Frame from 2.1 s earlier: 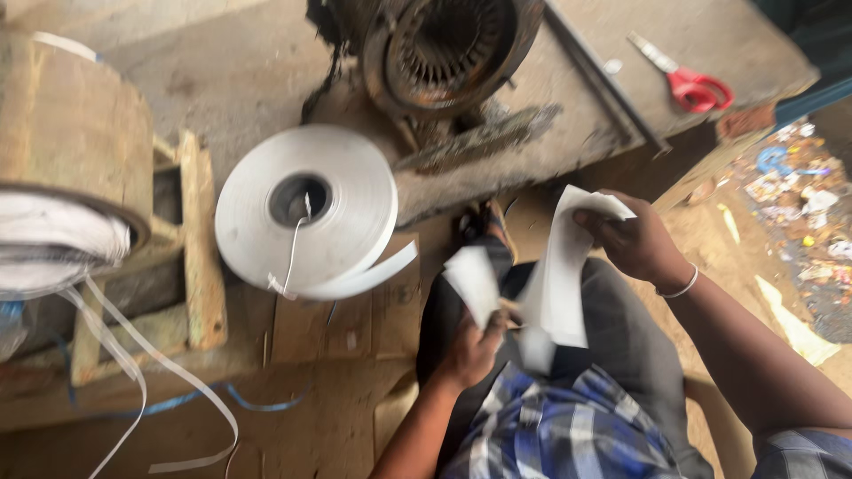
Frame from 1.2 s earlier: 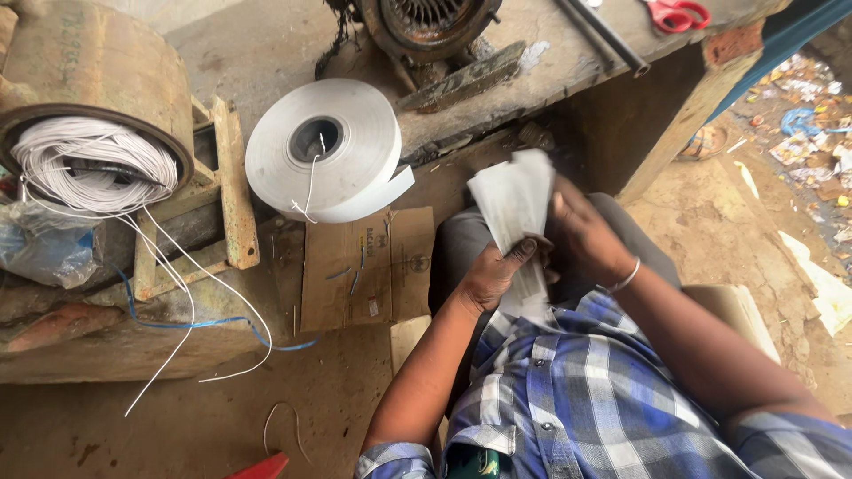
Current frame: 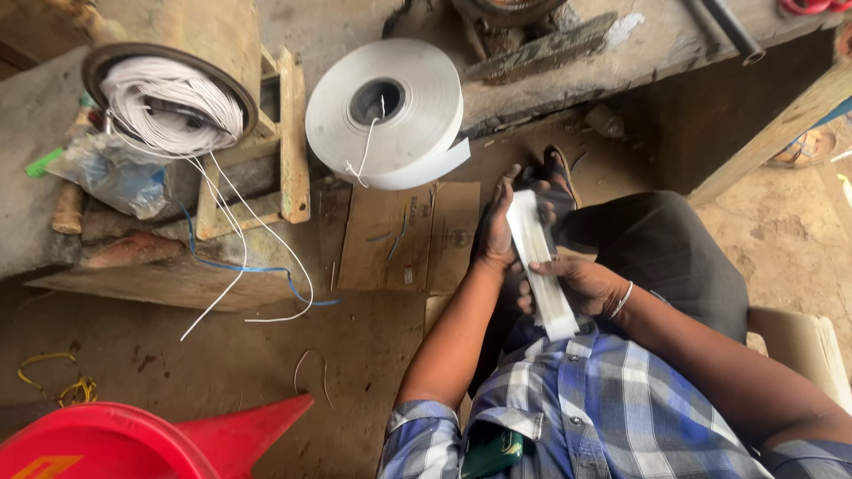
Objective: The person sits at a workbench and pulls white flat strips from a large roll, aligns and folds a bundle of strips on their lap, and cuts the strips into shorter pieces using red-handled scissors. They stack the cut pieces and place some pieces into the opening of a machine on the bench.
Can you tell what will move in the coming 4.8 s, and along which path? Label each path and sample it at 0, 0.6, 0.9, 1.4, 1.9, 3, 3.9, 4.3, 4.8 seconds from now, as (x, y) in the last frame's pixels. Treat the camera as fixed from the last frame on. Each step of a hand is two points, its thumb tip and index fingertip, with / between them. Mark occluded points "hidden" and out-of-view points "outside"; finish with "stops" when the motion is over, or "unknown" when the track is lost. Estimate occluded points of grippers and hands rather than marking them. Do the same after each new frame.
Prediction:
bundle of white strips: (541, 263) (548, 277) (551, 272) (599, 224) (588, 254) (580, 245) stops
left hand: (502, 183)/(518, 166) (545, 202)/(559, 203) (542, 211)/(531, 190) (587, 218)/(568, 174) (570, 251)/(565, 245) (569, 249)/(569, 243) (564, 244)/(567, 236) (557, 242)/(562, 240) (562, 247)/(567, 244)
right hand: (533, 265)/(521, 271) (542, 272)/(532, 283) (543, 266)/(533, 267) (596, 226)/(586, 218) (595, 248)/(587, 246) (582, 252)/(579, 240) stops

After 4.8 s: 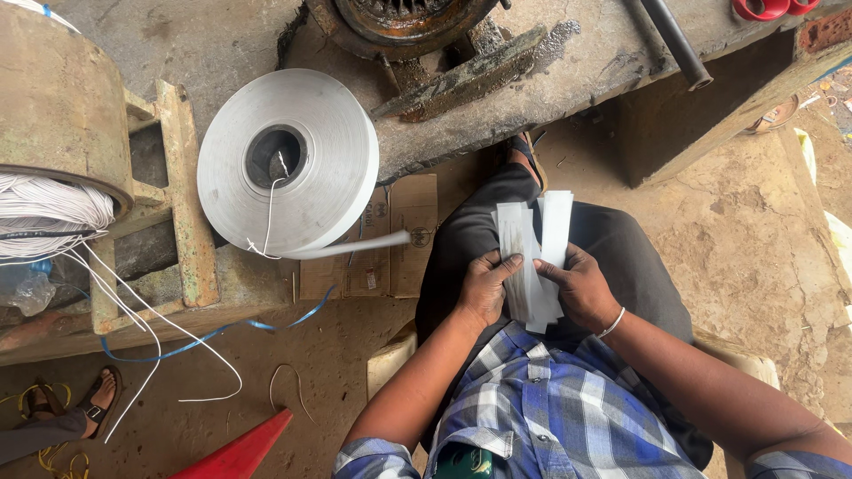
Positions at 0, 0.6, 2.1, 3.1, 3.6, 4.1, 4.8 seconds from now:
left hand: (517, 259)/(523, 254) (513, 256)/(517, 248) (510, 253)/(512, 248) (514, 255)/(517, 249) (496, 244)/(496, 238) (514, 257)/(518, 254) (493, 245)/(495, 239)
right hand: (535, 262)/(535, 248) (536, 264)/(537, 251) (545, 252)/(533, 247) (549, 250)/(548, 242) (541, 257)/(534, 252) (534, 267)/(531, 254) (536, 264)/(528, 257)

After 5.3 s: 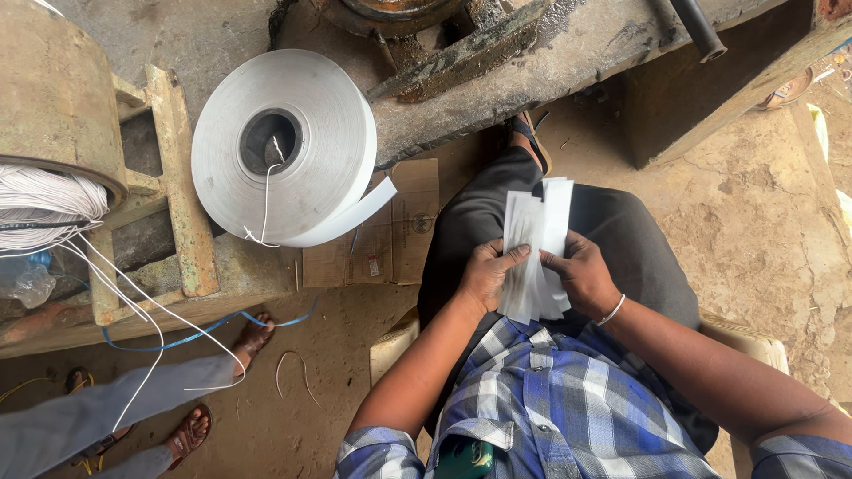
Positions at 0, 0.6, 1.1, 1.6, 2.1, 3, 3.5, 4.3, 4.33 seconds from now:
left hand: (525, 248)/(528, 245) (530, 256)/(531, 248) (506, 238)/(508, 235) (519, 244)/(523, 239) (510, 239)/(513, 232) (523, 248)/(526, 243) (513, 242)/(516, 235) stops
right hand: (537, 251)/(534, 239) (549, 239)/(548, 230) (550, 237)/(539, 235) (539, 248)/(539, 236) stops

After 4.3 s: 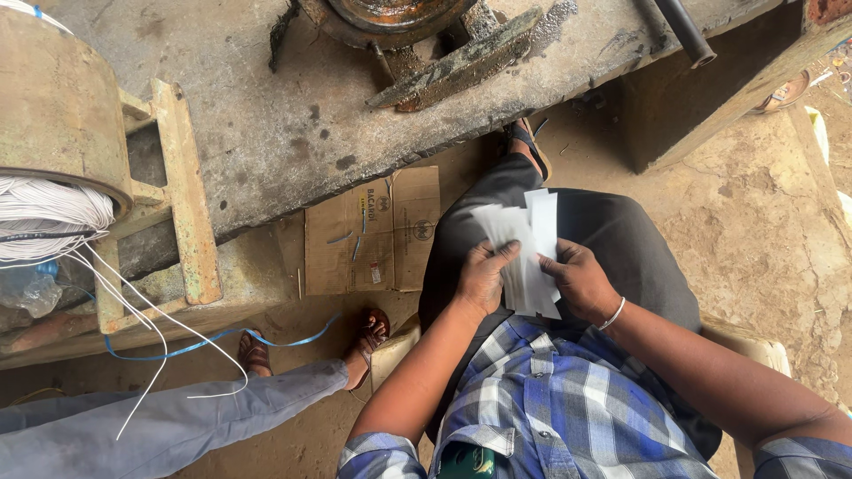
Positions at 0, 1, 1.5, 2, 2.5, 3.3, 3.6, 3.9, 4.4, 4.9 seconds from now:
bundle of white strips: (528, 254) (527, 252) (529, 252) (532, 228) (539, 195) (555, 197) (576, 191) (544, 233) (508, 258) (626, 55)
short white strip: hidden hidden hidden hidden hidden (529, 227) (504, 217) (515, 273) (495, 233) (484, 228)
left hand: (512, 244)/(516, 239) (510, 244)/(513, 238) (523, 251)/(526, 246) (526, 224)/(521, 216) (542, 207)/(539, 206) (528, 210)/(525, 188) (500, 210)/(482, 168) (505, 214)/(528, 190) (488, 210)/(507, 231) (482, 199)/(498, 183)
right hand: (537, 254)/(529, 250) (537, 256)/(530, 251) (540, 255)/(534, 248) (561, 237)/(557, 240) (534, 231)/(528, 195) (542, 218)/(539, 194) (572, 207)/(564, 191) (548, 250)/(539, 235) (525, 280)/(515, 283) (621, 87)/(606, 85)

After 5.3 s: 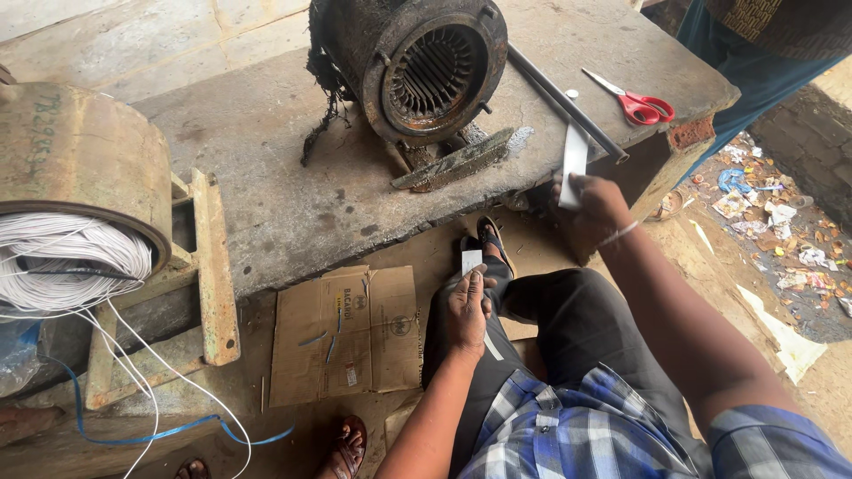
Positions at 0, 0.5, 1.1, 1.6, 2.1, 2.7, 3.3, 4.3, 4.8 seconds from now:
bundle of white strips: (574, 162) (584, 136) hidden hidden hidden hidden (606, 146) stops
large roll of white strip: outside outside outside outside outside outside outside (282, 218) (283, 217)
short white strip: (479, 303) (485, 304) (486, 287) (475, 294) (466, 302) (447, 329) (394, 333) hidden hidden
left hand: (476, 275)/(487, 267) (480, 274)/(493, 269) (483, 262)/(490, 248) (471, 275)/(483, 266) (464, 288)/(474, 277) (439, 306)/(443, 288) (403, 312)/(392, 295) (317, 290)/(307, 256) (320, 297)/(314, 282)
right hand: (565, 163)/(554, 169) (569, 150)/(559, 156) (577, 204)/(568, 207) (515, 257)/(510, 262) (498, 276)/(496, 274) (497, 271)/(498, 268) (503, 274)/(504, 271) (500, 286)/(501, 276) (499, 287)/(498, 275)

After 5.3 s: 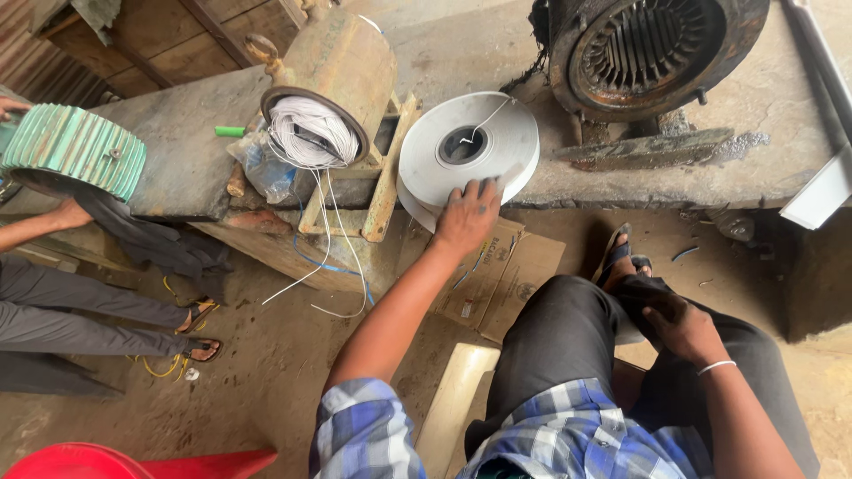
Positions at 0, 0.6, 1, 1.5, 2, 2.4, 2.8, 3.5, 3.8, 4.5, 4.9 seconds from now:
short white strip: hidden hidden hidden (462, 301) (471, 257) (484, 286) (496, 313) (598, 254) (594, 257) (582, 279) (577, 283)
left hand: (486, 208)/(495, 185) (473, 260)/(466, 238) (546, 212)/(525, 200) (468, 317)/(478, 311) (492, 276)/(490, 254) (553, 332)/(536, 332) (511, 314)/(505, 277) (586, 235)/(521, 187) (580, 223)/(607, 209) (613, 248)/(626, 246) (614, 241)/(619, 254)
right hand: (638, 304)/(648, 292) (635, 306)/(644, 295) (638, 306)/(650, 295) (571, 243)/(550, 247) (524, 318)/(520, 325) (587, 274)/(554, 286) (606, 252)/(602, 260) (606, 283)/(601, 280) (608, 288)/(606, 283) (581, 273)/(596, 188) (577, 280)/(592, 200)

